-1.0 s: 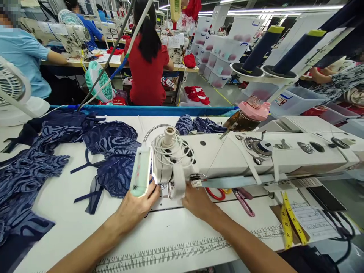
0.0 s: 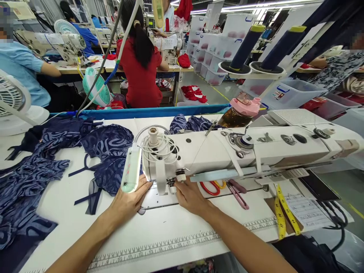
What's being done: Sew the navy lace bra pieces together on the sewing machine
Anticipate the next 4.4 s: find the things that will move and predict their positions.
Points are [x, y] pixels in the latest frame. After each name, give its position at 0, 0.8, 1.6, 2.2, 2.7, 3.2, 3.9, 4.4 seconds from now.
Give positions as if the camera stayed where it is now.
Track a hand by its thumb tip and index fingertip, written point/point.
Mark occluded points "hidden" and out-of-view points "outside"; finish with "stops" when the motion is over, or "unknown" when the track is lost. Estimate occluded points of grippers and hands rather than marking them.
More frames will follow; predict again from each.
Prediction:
navy lace bra: [110, 174] [104, 205] [147, 252] [148, 250] [147, 251] outside [105, 261] [112, 258]
left hand: [144, 189]/[153, 183] [132, 212]/[137, 217] [146, 229]/[147, 233] [148, 234]/[149, 230] [146, 234]/[147, 235] [93, 240]/[103, 238] [91, 268]/[103, 272] [93, 263]/[105, 264]
right hand: [175, 184]/[167, 184] [143, 227]/[146, 216] [154, 237]/[155, 230] [156, 235]/[156, 232] [155, 234]/[157, 230] outside [134, 244]/[127, 256] [139, 245]/[125, 245]

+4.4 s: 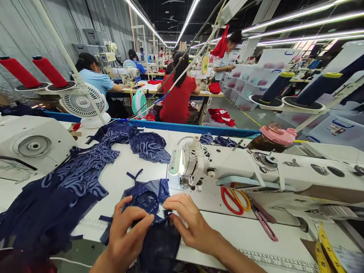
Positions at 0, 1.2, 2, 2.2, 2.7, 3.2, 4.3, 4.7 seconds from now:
navy lace bra: [155, 218] [154, 215] [135, 218] [151, 219] [151, 211] [150, 207] [151, 199] [150, 197]
left hand: [141, 219]/[152, 219] [150, 201]/[149, 205] [152, 185]/[150, 189] [172, 186]/[172, 188] [174, 193]/[178, 190] [176, 204]/[180, 196] [175, 193]/[183, 188] [176, 194]/[181, 191]
right hand: [172, 219]/[164, 213] [165, 209]/[167, 219] [146, 202]/[152, 208] [173, 205]/[178, 210] [181, 205]/[179, 196] [188, 190]/[182, 188] [192, 198]/[184, 194] [187, 202]/[190, 202]

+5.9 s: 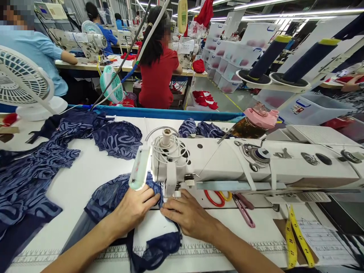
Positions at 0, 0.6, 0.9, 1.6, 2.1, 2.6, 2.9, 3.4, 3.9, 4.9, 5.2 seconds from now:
navy lace bra: [122, 203] [122, 199] [120, 199] [121, 195] [123, 192] [123, 190] [124, 189] [124, 189] [125, 189] [123, 187] [122, 187]
left hand: [146, 196]/[159, 195] [148, 193]/[159, 188] [150, 197]/[159, 192] [149, 192]/[159, 189] [139, 200]/[151, 198] [144, 194]/[150, 195] [144, 193]/[149, 193] [146, 195]/[153, 197] [150, 200]/[155, 202] [150, 197]/[159, 193] [151, 197]/[159, 193]
right hand: [173, 211]/[163, 212] [178, 208]/[160, 203] [176, 211]/[159, 203] [178, 210]/[158, 202] outside [183, 228]/[175, 222] outside/[171, 270] [163, 229]/[158, 216] [160, 226]/[159, 216] [160, 222]/[156, 204] [161, 222]/[157, 206]

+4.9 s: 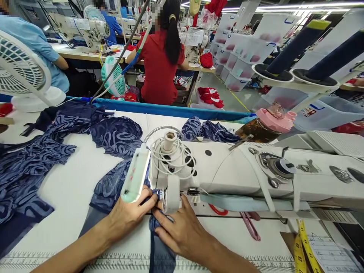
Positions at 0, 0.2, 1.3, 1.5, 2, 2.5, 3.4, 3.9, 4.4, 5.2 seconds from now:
navy lace bra: [118, 190] [117, 189] [116, 192] [116, 197] [111, 196] [113, 187] [112, 183] stops
left hand: [148, 201]/[157, 197] [148, 202]/[157, 197] [152, 196]/[161, 194] [149, 198]/[157, 189] [149, 208]/[157, 201] [146, 194]/[156, 191] [150, 199]/[158, 195] [147, 197]/[156, 197] unknown
right hand: [157, 229]/[153, 210] [157, 229]/[154, 211] [158, 224]/[151, 208] [170, 215]/[159, 204] [174, 223]/[155, 214] [177, 216]/[159, 203] [178, 219]/[158, 205] [175, 216]/[156, 201] [174, 212]/[160, 206] [176, 204]/[170, 207]

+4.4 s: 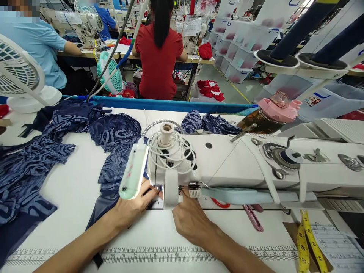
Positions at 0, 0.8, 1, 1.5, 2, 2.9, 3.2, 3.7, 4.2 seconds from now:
navy lace bra: [113, 178] [112, 179] [111, 179] [113, 172] [106, 172] outside [119, 238] [112, 232] [101, 225]
right hand: [176, 207]/[162, 201] [178, 199]/[172, 202] [180, 201]/[177, 211] [179, 198]/[174, 203] [132, 252]/[141, 250] [100, 249]/[89, 252] [154, 220]/[154, 197] [158, 227]/[153, 212] [157, 227]/[152, 212]

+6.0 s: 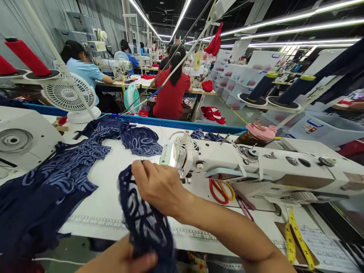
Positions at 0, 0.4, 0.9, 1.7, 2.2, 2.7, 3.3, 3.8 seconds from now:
navy lace bra: [145, 220] [150, 179] [142, 171] [148, 167] [146, 166] [143, 166] [146, 160] [146, 158]
left hand: [148, 246]/[151, 235] [142, 183]/[144, 177] [164, 186]/[167, 176] [164, 194]/[171, 188] [157, 193]/[167, 187] [155, 192]/[165, 185] [165, 181]/[173, 177] [166, 178]/[170, 175]
right hand: [144, 171]/[136, 170] [170, 220]/[164, 209] [168, 213]/[165, 206] [168, 216]/[168, 205] [178, 191]/[175, 183] [177, 182]/[174, 182] [174, 199]/[171, 191] [174, 202]/[171, 191]

